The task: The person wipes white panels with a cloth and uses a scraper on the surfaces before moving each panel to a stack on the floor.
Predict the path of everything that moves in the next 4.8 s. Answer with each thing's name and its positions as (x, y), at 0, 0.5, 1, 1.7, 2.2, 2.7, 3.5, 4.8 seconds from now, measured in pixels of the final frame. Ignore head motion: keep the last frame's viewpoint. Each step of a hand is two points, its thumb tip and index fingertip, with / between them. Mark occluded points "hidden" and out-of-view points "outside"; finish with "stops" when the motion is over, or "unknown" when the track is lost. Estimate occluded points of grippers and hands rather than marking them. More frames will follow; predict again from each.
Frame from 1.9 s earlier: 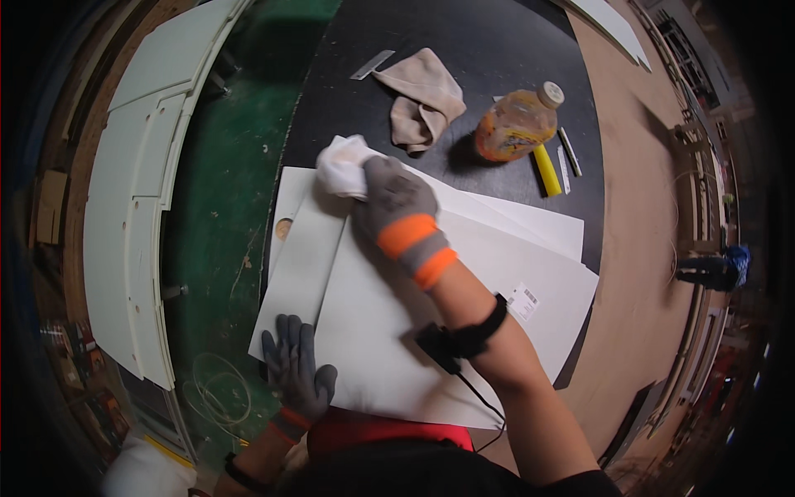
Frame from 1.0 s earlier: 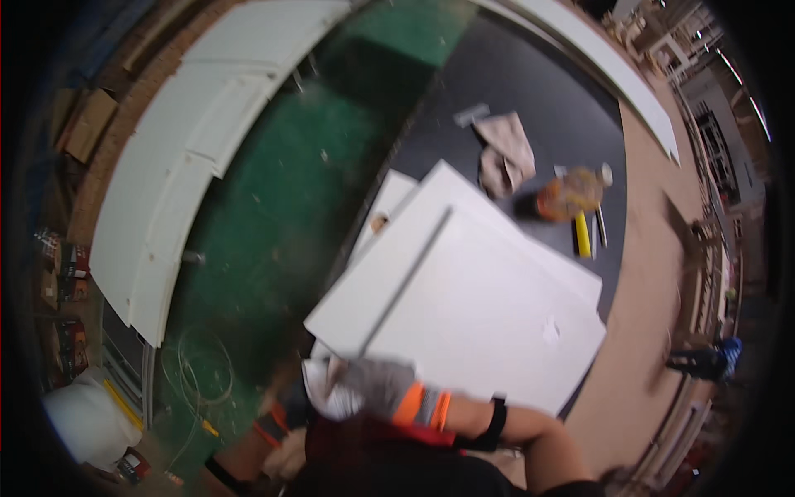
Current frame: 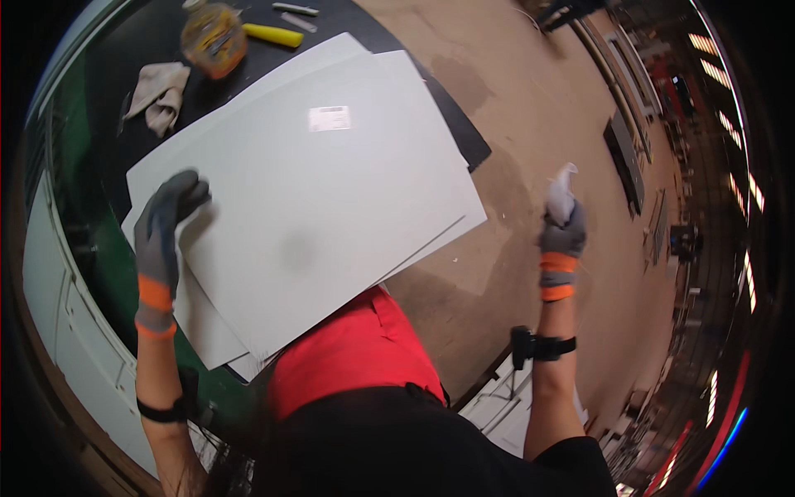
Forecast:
white cloth: (562, 194) (510, 175) (350, 82) (342, 70) (383, 138) (173, 163) (236, 207) (197, 14)
left hand: (166, 191)/(192, 176) (300, 91)/(285, 76) (294, 107)/(284, 83) (299, 105)/(288, 84) (288, 107)/(284, 80) (195, 384)/(198, 367) (260, 355)/(286, 338) (288, 368)/(300, 368)
right hand: (542, 215)/(544, 201) (499, 195)/(508, 176) (375, 90)/(368, 66) (370, 76)/(363, 60) (397, 150)/(390, 126) (177, 187)/(183, 171) (258, 232)/(239, 205) (394, 310)/(364, 312)

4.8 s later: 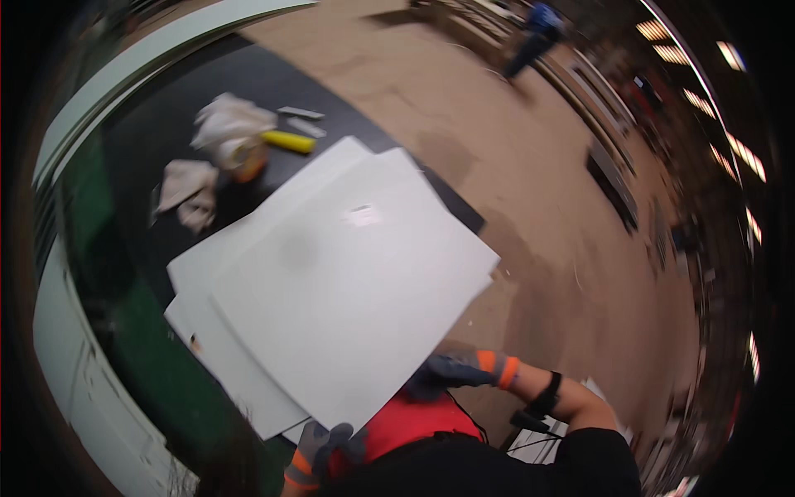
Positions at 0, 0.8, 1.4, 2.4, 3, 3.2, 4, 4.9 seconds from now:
white panel with label: (354, 286) (528, 377) (557, 458) (575, 450) (566, 447) (577, 452) hidden hidden
left hand: (346, 429)/(355, 429) (435, 449)/(443, 444) (496, 419)/(504, 417) (500, 430)/(504, 430) (510, 421)/(511, 427) (505, 418)/(503, 423) (489, 449)/(486, 448) (246, 391)/(220, 399)
right hand: (435, 366)/(407, 374) (532, 418)/(519, 408) (559, 462)/(557, 459) (570, 451)/(568, 451) (559, 445)/(555, 442) (571, 447)/(568, 443) (527, 413)/(523, 412) (444, 236)/(440, 211)

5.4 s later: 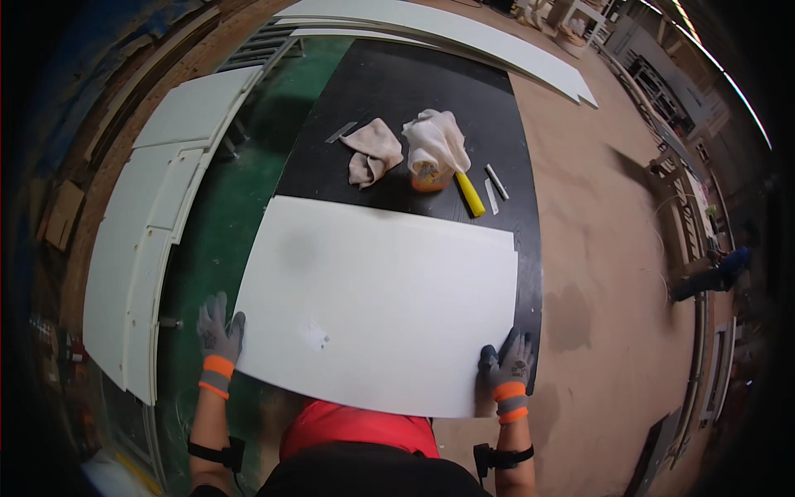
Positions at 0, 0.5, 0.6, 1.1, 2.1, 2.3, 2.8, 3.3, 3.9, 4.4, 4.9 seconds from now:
beige rag: (373, 150) (371, 149) (377, 160) (377, 262) (456, 439) (448, 231) (432, 223) (434, 224) (436, 224) (438, 225) (428, 223)
yellow-handled scraper: (467, 189) (465, 197) (471, 196) (504, 192) (514, 461) (477, 441) (478, 434) (487, 422) (500, 371) (518, 284) (526, 279)
large white panel with label: (375, 308) (379, 319) (379, 319) (379, 319) (379, 319) (390, 317) stops
left hand: (245, 313)/(224, 291) (397, 180)/(386, 153) (391, 188)/(385, 172) (335, 288)/(343, 260) (424, 415)/(453, 407) (423, 247)/(438, 229) (414, 229)/(422, 210) (417, 232)/(423, 211) (417, 235)/(424, 213) (417, 242)/(422, 218) (401, 241)/(405, 215)
right hand: (491, 354)/(522, 329) (471, 202)/(485, 187) (463, 201)/(476, 198) (497, 222)/(517, 201) (496, 470)/(529, 459) (467, 457)/(489, 438) (470, 451)/(484, 429) (477, 443)/(487, 420) (499, 390)/(503, 368) (523, 298)/(517, 285) (545, 295)/(525, 279)

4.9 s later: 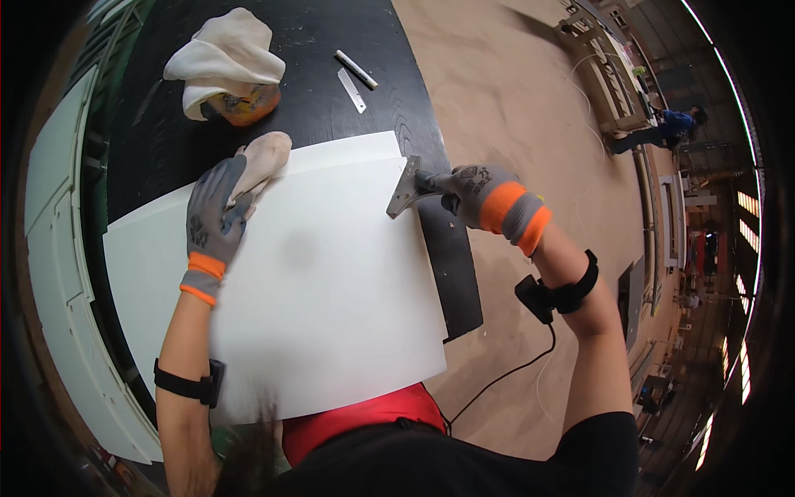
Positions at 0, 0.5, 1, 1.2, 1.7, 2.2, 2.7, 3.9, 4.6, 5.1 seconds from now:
beige rag: (262, 163) (415, 278) (387, 247) (345, 233) (235, 219) (116, 263) (186, 420) (265, 316) (275, 414) (169, 405)
yellow-handled scraper: (429, 185) (413, 175) (298, 186) (252, 191) (147, 217) (197, 130) (409, 291) (434, 261) (411, 340) (207, 389)
large white panel with label: (286, 286) (276, 291) (266, 281) (252, 290) (268, 289) (239, 288) (250, 293) stops
left hand: (242, 200)/(231, 167) (400, 326)/(407, 291) (387, 295)/(379, 261) (365, 293)/(335, 246) (250, 246)/(217, 211) (129, 284)/(113, 269) (187, 431)/(191, 426) (291, 353)/(274, 337) (283, 434)/(272, 416) (179, 423)/(165, 409)
right hand: (461, 202)/(427, 184) (437, 183)/(414, 179) (316, 186)/(297, 193) (268, 188)/(251, 199) (156, 215)/(148, 217) (216, 176)/(187, 136) (437, 313)/(405, 289) (451, 291)/(417, 273) (434, 356)/(409, 353) (219, 420)/(196, 392)

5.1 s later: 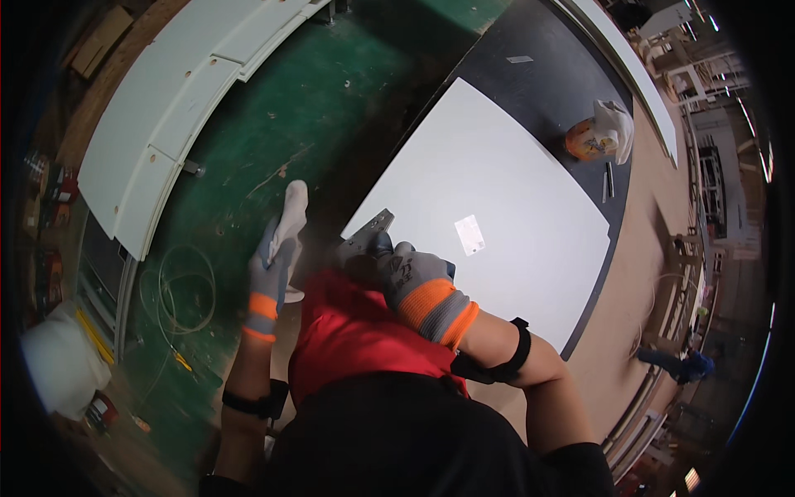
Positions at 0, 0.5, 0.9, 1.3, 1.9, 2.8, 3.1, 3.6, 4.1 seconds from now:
white cloth: (612, 129) (612, 129) (612, 129) (612, 129) (612, 129) (615, 117) (628, 183) (602, 244) (542, 188)
beige rag: (291, 221) (315, 161) (420, 235) (465, 79) (507, 71) (530, 84) stops
yellow-handled scraper: (383, 247) (385, 238) (465, 133) (572, 276) (609, 172) hidden hidden (598, 175) (598, 175)
left hand: (289, 243)/(278, 219) (308, 184)/(298, 159) (396, 263)/(418, 228) (432, 86)/(443, 73) (515, 60)/(503, 38) (535, 145)/(541, 119) (533, 134)/(541, 112) (495, 144)/(508, 119) (486, 146)/(503, 123)
right hand: (391, 279)/(389, 240) (381, 270)/(388, 232) (480, 158)/(476, 134) (557, 276)/(568, 260) (601, 183)/(607, 168) (627, 133)/(632, 119) (653, 205)/(644, 180) (592, 248)/(596, 238) (531, 193)/(553, 178)

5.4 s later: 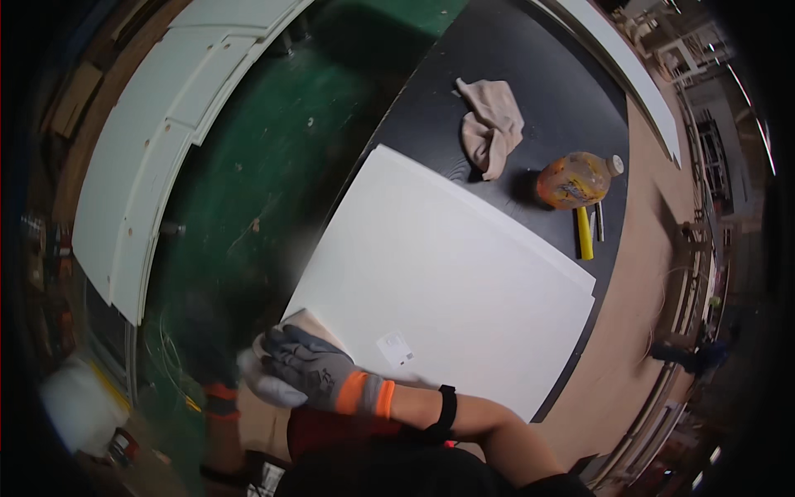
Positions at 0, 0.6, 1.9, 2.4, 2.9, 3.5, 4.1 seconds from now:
white cloth: (281, 360) (284, 390) (451, 379) (487, 375) (497, 412) (571, 287) (571, 304)
left hand: (221, 318)/(207, 297) (165, 329)/(172, 307) (518, 247)/(532, 224) (516, 245)/(530, 222) (518, 250)/(531, 227) (517, 263)/(531, 236) (516, 263)/(531, 235)
right hand: (298, 363)/(278, 347) (297, 391)/(279, 369) (443, 395)/(476, 373) (470, 390)/(498, 377) (480, 424)/(510, 415) (556, 313)/(585, 297) (554, 326)/(582, 310)

